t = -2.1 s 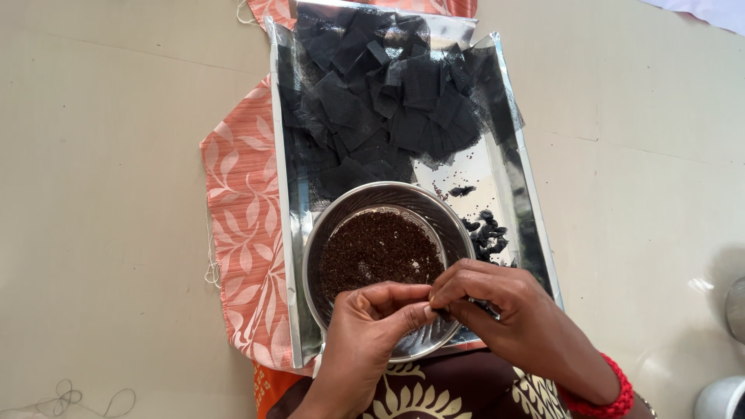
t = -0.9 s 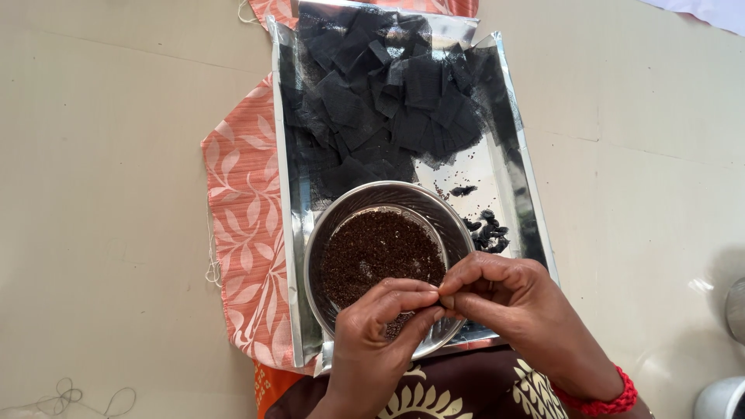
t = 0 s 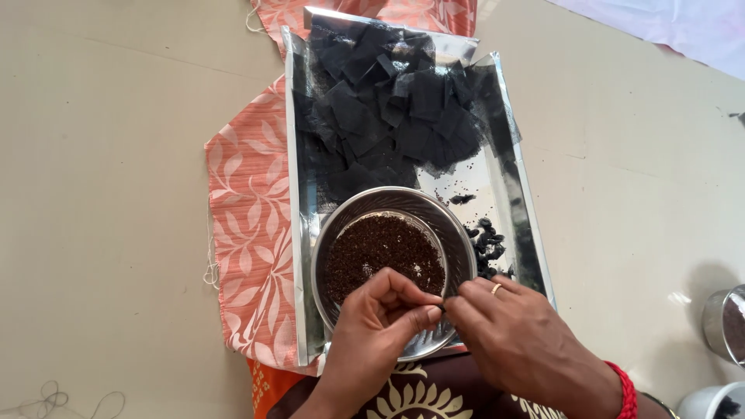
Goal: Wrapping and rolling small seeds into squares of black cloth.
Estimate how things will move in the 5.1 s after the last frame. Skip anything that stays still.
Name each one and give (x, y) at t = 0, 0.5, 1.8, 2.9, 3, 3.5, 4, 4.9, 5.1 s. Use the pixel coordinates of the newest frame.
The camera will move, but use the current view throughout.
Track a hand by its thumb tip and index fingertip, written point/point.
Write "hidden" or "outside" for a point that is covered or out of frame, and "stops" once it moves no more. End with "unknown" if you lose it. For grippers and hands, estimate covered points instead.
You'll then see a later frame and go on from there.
black cloth square: hidden hidden hidden hidden hidden hidden hidden (358, 165) (377, 160)
left hand: (434, 314)/(426, 307) (428, 304)/(417, 289) (430, 314)/(414, 305) (428, 324)/(421, 322) (438, 325)/(434, 317) (420, 300)/(434, 295) (435, 322)/(439, 313) (419, 308)/(425, 298) (416, 303)/(424, 297)
right hand: (458, 328)/(456, 314) (447, 322)/(439, 262) (449, 330)/(455, 325) (444, 320)/(446, 323) (443, 317)/(443, 337) (453, 311)/(455, 311) (450, 319)/(450, 315) (361, 174)/(357, 169) (386, 144)/(385, 140)

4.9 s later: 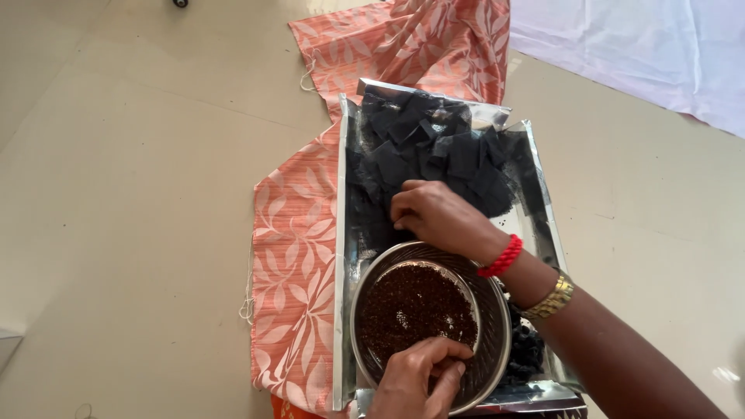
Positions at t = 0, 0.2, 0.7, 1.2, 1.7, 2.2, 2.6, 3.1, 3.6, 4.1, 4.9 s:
black cloth square: (402, 219) (422, 217) (439, 266) (430, 307) (412, 308) (406, 322) (426, 342) (439, 347) stops
black cloth square: hidden hidden hidden (442, 305) (463, 280) (447, 270) stops
left hand: (459, 367)/(465, 357) (456, 361)/(464, 355) (425, 293)/(406, 259) (422, 309)/(428, 304) (398, 299)/(408, 303) (395, 316)/(403, 297) (411, 321)/(427, 320) (437, 339)/(449, 331) (430, 335)/(446, 327) (428, 332)/(441, 325) (429, 333)/(446, 332)
right hand: (404, 227)/(400, 222) (432, 203)/(431, 199) (472, 260)/(465, 259) (456, 316)/(453, 311) (476, 299)/(471, 286) (442, 384)/(426, 368) (473, 366)/(457, 349) (461, 352)/(448, 337) (475, 349)/(465, 337) (460, 371)/(448, 334) (463, 362)/(453, 341)

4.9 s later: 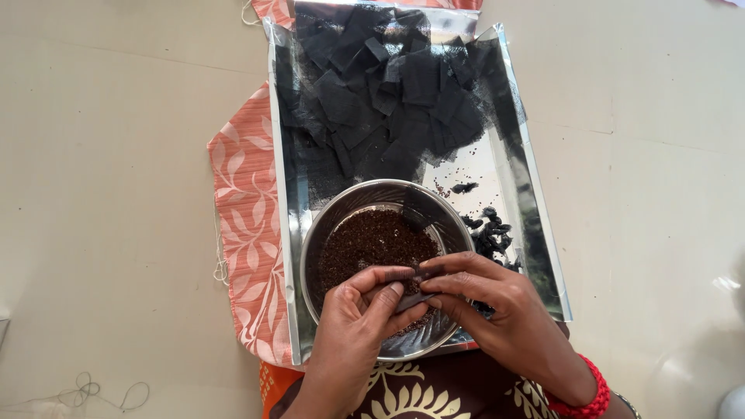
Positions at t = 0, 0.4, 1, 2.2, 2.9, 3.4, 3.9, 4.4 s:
black cloth square: (413, 289) (418, 288) (417, 287) (424, 287) (432, 303) (432, 303) (438, 304) (418, 299)
left hand: (397, 280)/(417, 276) (403, 284)/(422, 280) (409, 293)/(418, 281) (425, 300)/(416, 275) (424, 303)/(428, 289) (424, 303)/(426, 293) (431, 307)/(435, 298) (420, 301)/(419, 286)
right hand: (435, 305)/(424, 285) (440, 293)/(436, 282) (448, 292)/(439, 285) (441, 298)/(440, 288) (442, 304)/(435, 293) (446, 303)/(436, 297) (449, 304)/(442, 302) (425, 372)/(409, 292)

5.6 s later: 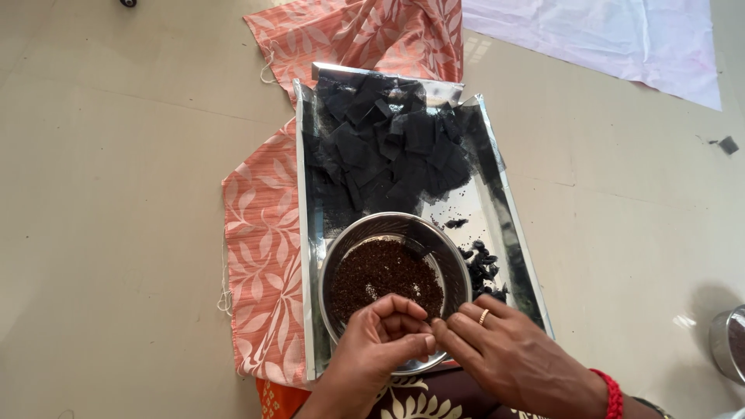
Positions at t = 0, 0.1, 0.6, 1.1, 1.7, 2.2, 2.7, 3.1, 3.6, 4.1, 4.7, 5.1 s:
black cloth square: (433, 334) (436, 332) (426, 334) (423, 342) (414, 338) (437, 328) hidden hidden hidden hidden hidden hidden
black cloth square: (418, 241) (418, 241) (418, 241) (418, 241) (418, 241) (418, 241) (413, 237) (408, 260) (410, 292) (404, 296) (397, 305) (398, 304)
left hand: (429, 332)/(423, 317) (432, 336)/(423, 319) (418, 334)/(408, 318) (419, 352)/(411, 328) (405, 341)/(396, 319) (430, 335)/(430, 317) (406, 316)/(409, 304) (402, 296)/(386, 260) (418, 308)/(416, 294) (396, 292)/(394, 291) (381, 290)/(393, 281) (383, 293)/(394, 284)
right hand: (453, 357)/(433, 318) (447, 357)/(450, 339) (434, 332)/(430, 305) (435, 349)/(447, 353) (431, 368)/(418, 321) (446, 334)/(453, 337) (443, 270)/(417, 234) (426, 273)/(420, 263) (430, 294)/(417, 304) (427, 296)/(416, 293) (432, 328)/(422, 322) (434, 322)/(427, 313)

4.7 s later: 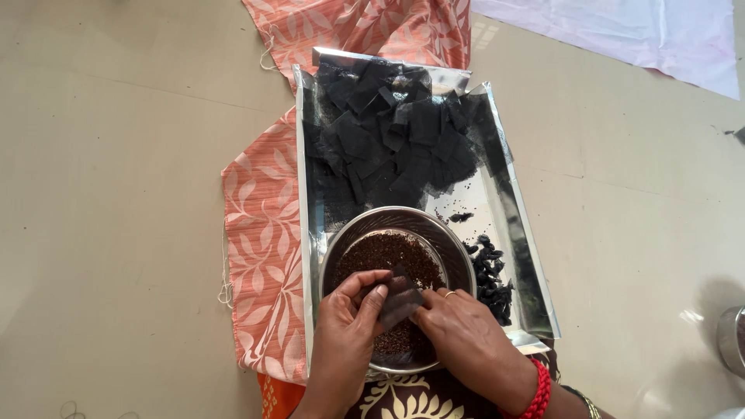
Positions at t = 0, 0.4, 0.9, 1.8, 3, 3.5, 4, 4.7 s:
black cloth square: (398, 300) (399, 300) (409, 306) (412, 306) (411, 304) (415, 308) (417, 307) (427, 303)
left hand: (382, 285)/(394, 275) (384, 287)/(396, 278) (412, 301)/(422, 283) (403, 296)/(418, 284) (401, 295)/(415, 280) (407, 304)/(421, 293) (410, 307)/(413, 302) (415, 311)/(420, 301)
right hand: (434, 322)/(425, 315) (437, 316)/(429, 307) (432, 307)/(420, 293) (457, 295)/(446, 286) (470, 294)/(455, 280) (438, 320)/(428, 306) (435, 322)/(430, 312) (444, 316)/(438, 305)

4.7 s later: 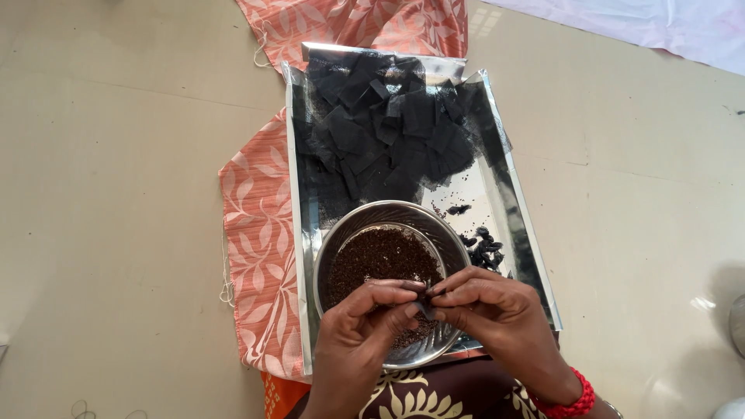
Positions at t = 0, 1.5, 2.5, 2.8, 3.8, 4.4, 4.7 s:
black cloth square: (424, 304) (433, 305) (431, 311) (426, 310) (439, 310) (446, 317) (427, 317)
left hand: (412, 312)/(417, 301) (419, 305)/(427, 287) (417, 308)/(422, 300) (419, 306)/(423, 301) (425, 311)/(425, 305) (437, 323)/(436, 318) (421, 312)/(419, 307)
right hand: (444, 316)/(437, 305) (450, 308)/(441, 295) (433, 327)/(425, 300) (437, 327)/(428, 309) (443, 334)/(425, 281) (451, 312)/(459, 337) (436, 367)/(424, 307)

